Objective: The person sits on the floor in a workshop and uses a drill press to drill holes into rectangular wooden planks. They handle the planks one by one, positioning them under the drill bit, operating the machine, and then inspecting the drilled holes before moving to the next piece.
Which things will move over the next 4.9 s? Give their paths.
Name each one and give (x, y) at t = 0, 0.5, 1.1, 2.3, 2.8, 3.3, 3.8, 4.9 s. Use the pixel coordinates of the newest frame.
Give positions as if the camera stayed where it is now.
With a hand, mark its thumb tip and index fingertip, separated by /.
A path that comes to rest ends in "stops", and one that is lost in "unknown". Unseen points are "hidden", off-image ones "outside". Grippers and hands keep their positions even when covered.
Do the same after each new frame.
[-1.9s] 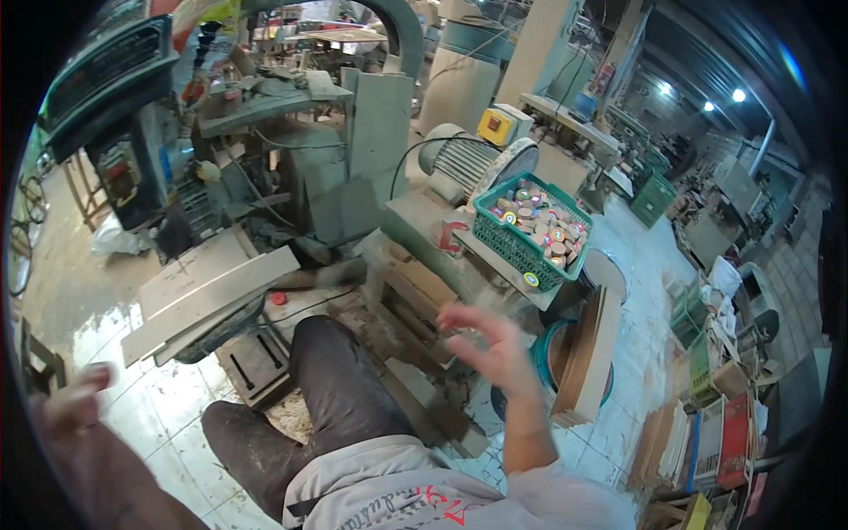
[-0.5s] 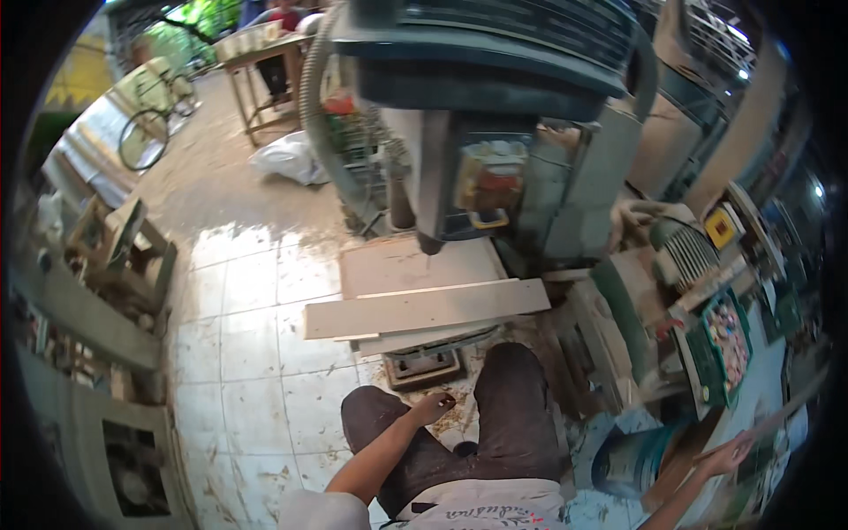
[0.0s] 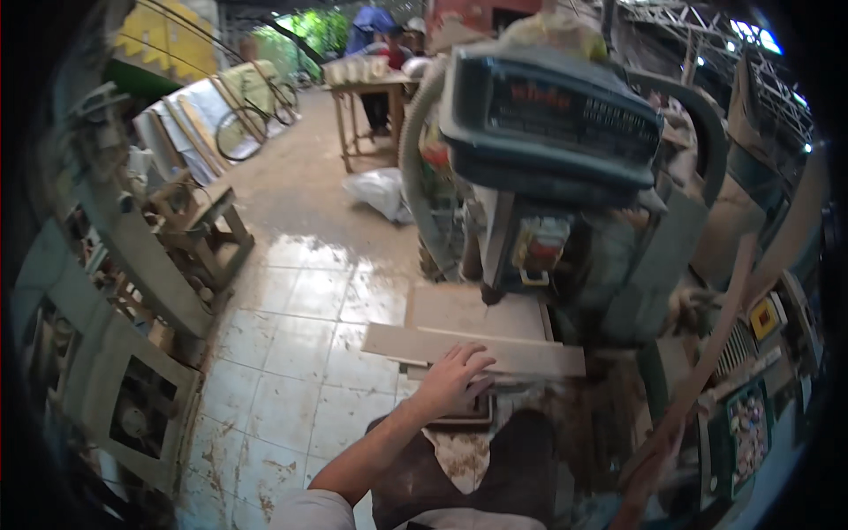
wooden drilling template with edge strips: (473, 352) (470, 359) (339, 363) (372, 418) (374, 411) (375, 404) (345, 367) (364, 402)
plain wooden plank: (709, 358) (683, 376) (664, 388) outside outside (460, 520) (374, 510) (363, 525)
left hand: (488, 385)/(493, 362) (473, 391)/(484, 359) (336, 459)/(369, 417) (309, 459)/(406, 429) (319, 450)/(403, 416) (328, 450)/(419, 415) (354, 444)/(429, 412) (335, 439)/(405, 404)
right hand: (670, 433)/(680, 413) (647, 437)/(656, 416) (603, 487)/(599, 429) (544, 444)/(471, 428) (455, 504)/(501, 429) (465, 491)/(496, 427) (432, 491)/(444, 454) (423, 489)/(427, 456)

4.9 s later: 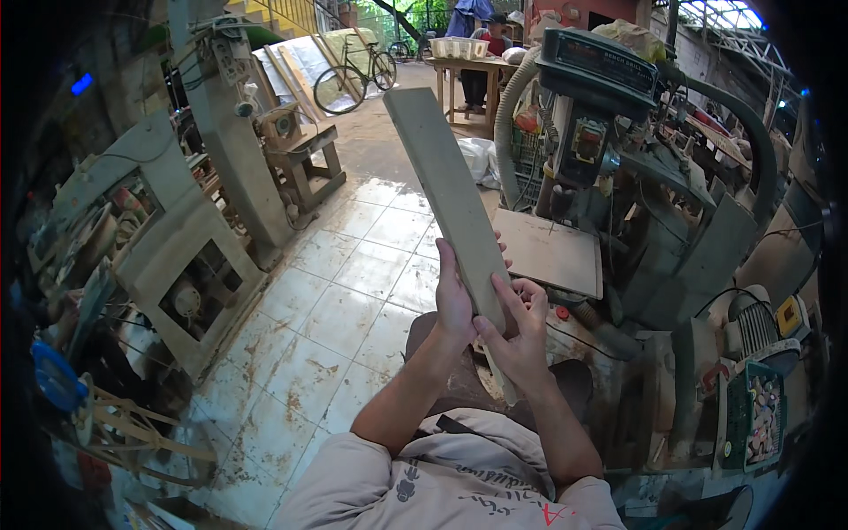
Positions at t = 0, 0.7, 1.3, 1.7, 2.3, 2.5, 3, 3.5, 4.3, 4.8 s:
wooden drilling template with edge strips: (450, 249) (460, 261) (455, 283) (439, 237) (414, 247) (416, 255) (421, 275) (425, 292) (434, 297) (443, 320)
plain wooden plank: (462, 232) (474, 249) (460, 257) (416, 249) (394, 266) (391, 258) (390, 244) (423, 258) (439, 277) (451, 304)
left hand: (431, 244)/(489, 233) (435, 234)/(488, 237) (416, 228)/(471, 228) (374, 268)/(433, 231) (370, 283)/(411, 247) (369, 281)/(415, 243) (372, 280)/(433, 245) (368, 242)/(417, 223) (419, 240)/(431, 241) (417, 266)/(430, 270)
right hand: (481, 326)/(496, 281) (481, 330)/(512, 281) (476, 330)/(500, 288) (471, 367)/(495, 323) (469, 378)/(479, 335) (470, 374)/(480, 332) (476, 367)/(486, 325) (490, 366)/(512, 317) (493, 364)/(508, 324) (495, 378)/(507, 341)

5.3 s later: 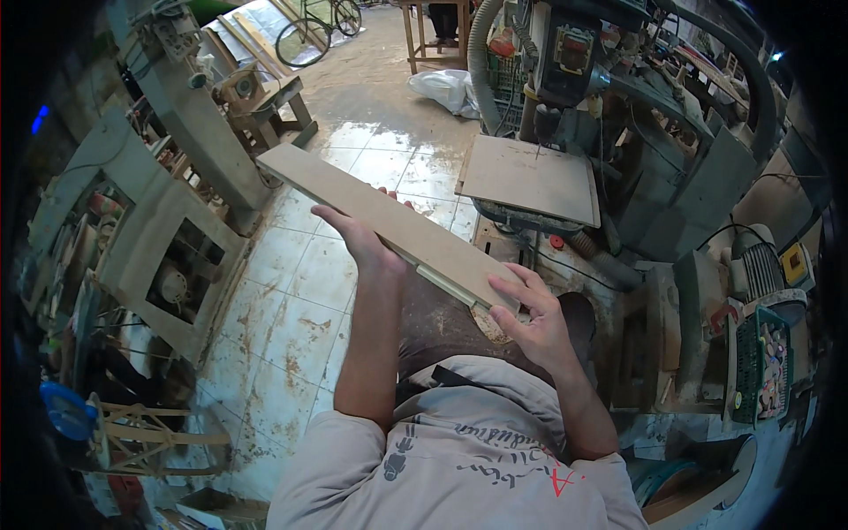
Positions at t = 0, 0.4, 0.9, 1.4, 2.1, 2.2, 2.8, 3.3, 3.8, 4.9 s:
wooden drilling template with edge strips: (404, 258) (425, 211) (541, 214) (445, 290) (441, 273) (440, 274) (415, 303) (426, 292) (437, 283) (480, 302)
plain wooden plank: (400, 228) (417, 240) (563, 202) (487, 305) (488, 297) (488, 297) (488, 331) (486, 317) (481, 311) (488, 286)
left hand: (318, 203)/(368, 190) (373, 237)/(391, 204) (455, 258)/(491, 210) (379, 320)/(457, 231) (370, 295)/(455, 226) (371, 296)/(455, 227) (336, 318)/(443, 263) (349, 307)/(451, 253) (358, 315)/(457, 242) (393, 213)/(421, 200)
right hand: (496, 314)/(497, 276) (529, 266)/(512, 254) (584, 195)/(578, 159) (495, 342)/(504, 291) (484, 346)/(495, 294) (481, 346)/(492, 294) (460, 366)/(504, 330) (469, 361)/(494, 318) (472, 358)/(490, 312) (509, 329)/(499, 285)

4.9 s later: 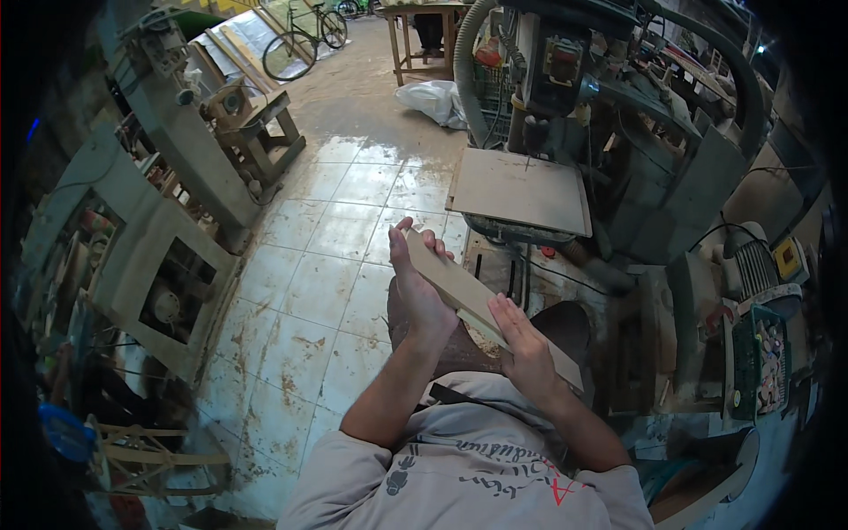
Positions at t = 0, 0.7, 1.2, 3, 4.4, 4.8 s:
wooden drilling template with edge strips: (474, 319) (422, 265) (408, 288) (433, 295) (457, 259) (453, 236)
plain wooden plank: (482, 303) (426, 287) (406, 297) (440, 256) hidden hidden
left hand: (384, 234)/(412, 219) (343, 232)/(377, 226) (303, 233)/(346, 232) (424, 222)/(433, 204) (428, 297)/(452, 257) (342, 260)/(316, 245)
right hand: (505, 343)/(493, 301) (501, 354)/(505, 334) (492, 375)/(493, 342) (515, 319)/(491, 298) (464, 257)/(455, 266) (468, 232)/(456, 237)

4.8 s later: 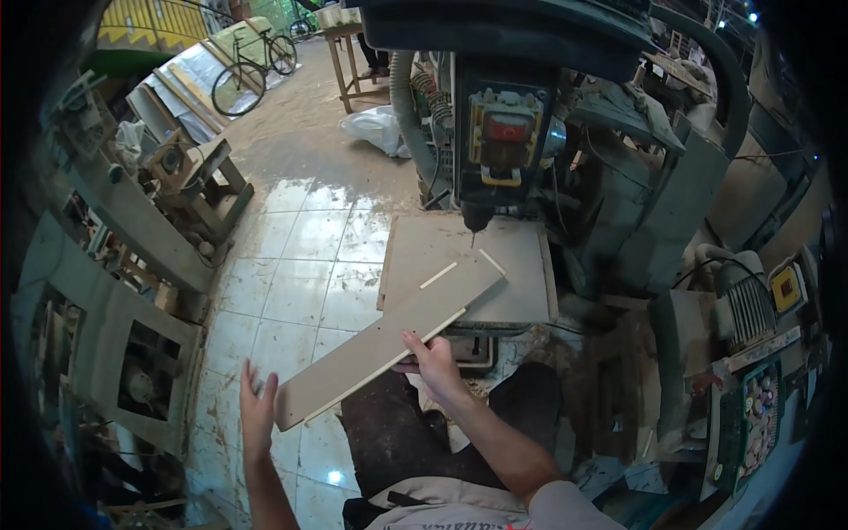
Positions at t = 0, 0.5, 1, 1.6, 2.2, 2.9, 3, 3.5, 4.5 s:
wooden drilling template with edge strips: (391, 339) (400, 321) (394, 320) stops
drill press feed handle: hidden hidden hidden (662, 69) (660, 75) (666, 90) (666, 89) (668, 91) (652, 201)
left hand: (276, 377)/(251, 358) (334, 388)/(320, 343) (370, 377)/(374, 335) (365, 368)/(369, 329) stops
right hand: (406, 333)/(395, 337) (406, 328)/(396, 333) (400, 329)/(389, 337) (666, 3)/outside (696, 36)/(677, 19) (710, 62)/(695, 46) (711, 62)/(697, 46) (714, 66)/(702, 50) (721, 228)/(701, 238)

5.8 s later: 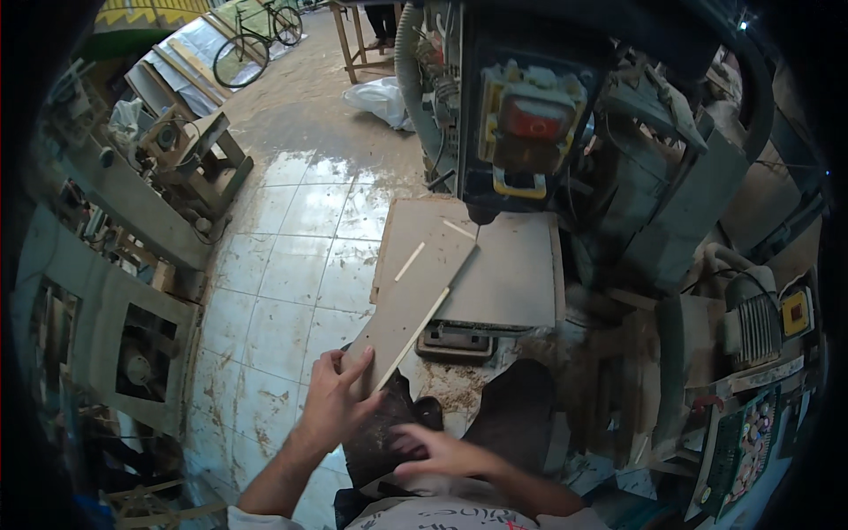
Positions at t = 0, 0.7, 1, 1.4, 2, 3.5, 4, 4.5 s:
wooden drilling template with edge strips: (408, 307) (487, 290) (491, 272) (493, 268) (488, 259) (491, 259) (492, 258) (479, 240)
drill press feed handle: hidden hidden hidden hidden (681, 55) (673, 236) (706, 151) (655, 63)
left hand: (381, 396)/(370, 351) (434, 303)/(436, 269) (454, 282)/(452, 244) (455, 278)/(453, 244) (459, 276)/(453, 243) (463, 279)/(456, 248) (464, 279)/(455, 248) (447, 259)/(440, 231)
right hand: (400, 466)/(393, 434) (582, 351)/(578, 355) (589, 313)/(585, 315) (698, 79)/(671, 80) (721, 28)/(708, 9) (744, 299)/(710, 303) (792, 142)/(774, 159) (718, 2)/outside

